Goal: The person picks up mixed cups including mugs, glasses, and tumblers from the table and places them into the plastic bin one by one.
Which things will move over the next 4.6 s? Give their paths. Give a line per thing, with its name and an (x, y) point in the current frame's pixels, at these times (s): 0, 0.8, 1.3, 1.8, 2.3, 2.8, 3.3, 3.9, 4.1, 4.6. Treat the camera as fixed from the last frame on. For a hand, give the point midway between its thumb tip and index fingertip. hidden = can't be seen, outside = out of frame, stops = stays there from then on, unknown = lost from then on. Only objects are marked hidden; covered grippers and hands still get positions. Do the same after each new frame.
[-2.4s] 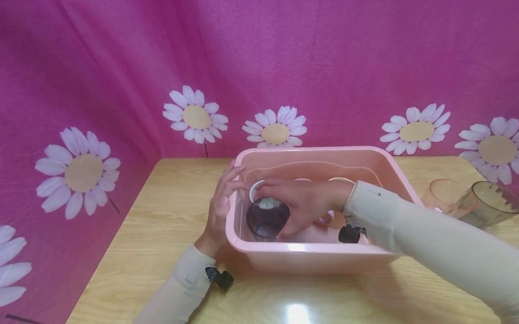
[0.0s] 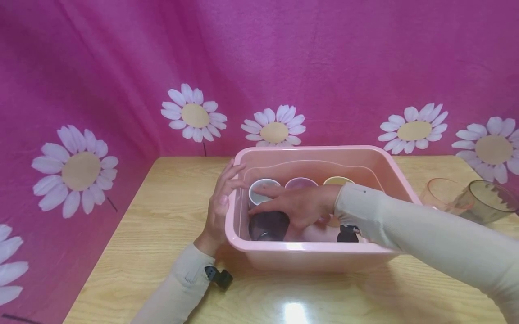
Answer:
right hand: (270, 226) (269, 223) (268, 214) (267, 200) (280, 184) (297, 173) (313, 161) (326, 152) (330, 152) (346, 149)

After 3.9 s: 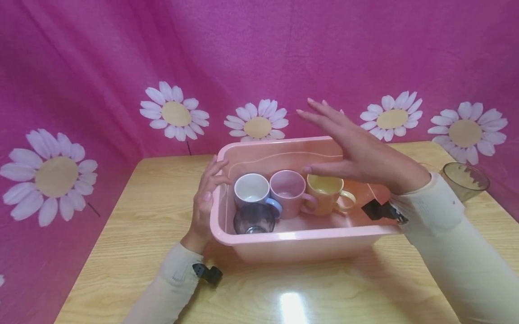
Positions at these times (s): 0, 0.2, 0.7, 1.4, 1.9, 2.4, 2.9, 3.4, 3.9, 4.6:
right hand: (304, 144) (308, 143) (323, 140) unknown

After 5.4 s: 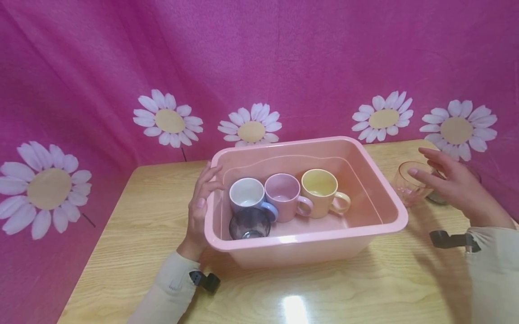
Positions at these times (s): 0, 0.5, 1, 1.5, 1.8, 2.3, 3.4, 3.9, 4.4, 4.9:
pink transparent tumbler: (411, 184) (411, 184) (408, 182) (407, 180) (407, 180) (402, 179) stops
right hand: (414, 160) (423, 160) (415, 162) (411, 161) (406, 164) (400, 168) (402, 170) (399, 172) stops

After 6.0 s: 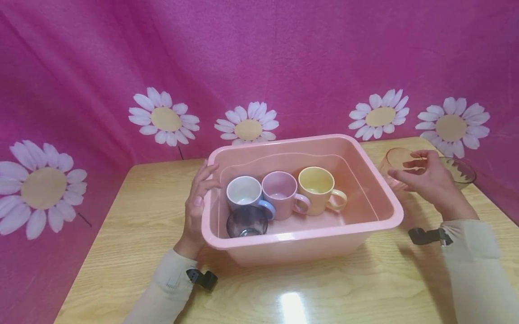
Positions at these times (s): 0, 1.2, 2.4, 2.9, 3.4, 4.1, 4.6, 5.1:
pink transparent tumbler: (400, 170) (405, 160) (414, 150) (421, 145) (423, 142) (418, 142) (407, 146) (386, 154)
right hand: (399, 163) (408, 153) (418, 147) (424, 144) (429, 142) (425, 143) (413, 147) (390, 155)

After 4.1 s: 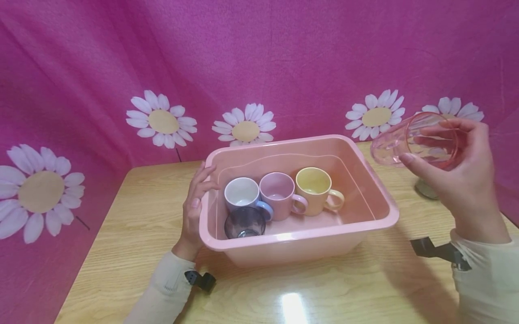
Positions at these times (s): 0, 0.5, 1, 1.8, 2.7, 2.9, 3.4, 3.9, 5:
pink transparent tumbler: (412, 141) (401, 145) (381, 154) (358, 168) (347, 171) (339, 170) (328, 168) (317, 174) (294, 171)
right hand: (419, 143) (407, 147) (385, 154) (360, 167) (345, 171) (337, 170) (325, 170) (313, 176) (293, 172)

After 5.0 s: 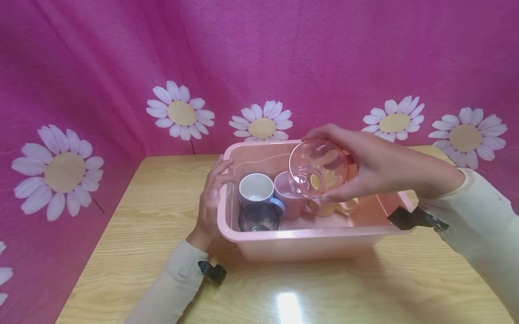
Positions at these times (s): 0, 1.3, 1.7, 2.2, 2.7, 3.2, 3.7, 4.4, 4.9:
pink transparent tumbler: (317, 169) (295, 177) (294, 186) (296, 194) (297, 197) (297, 198) (297, 199) (298, 207) (297, 209)
right hand: (316, 170) (295, 178) (293, 185) (296, 191) (296, 197) (296, 200) (296, 204) stops

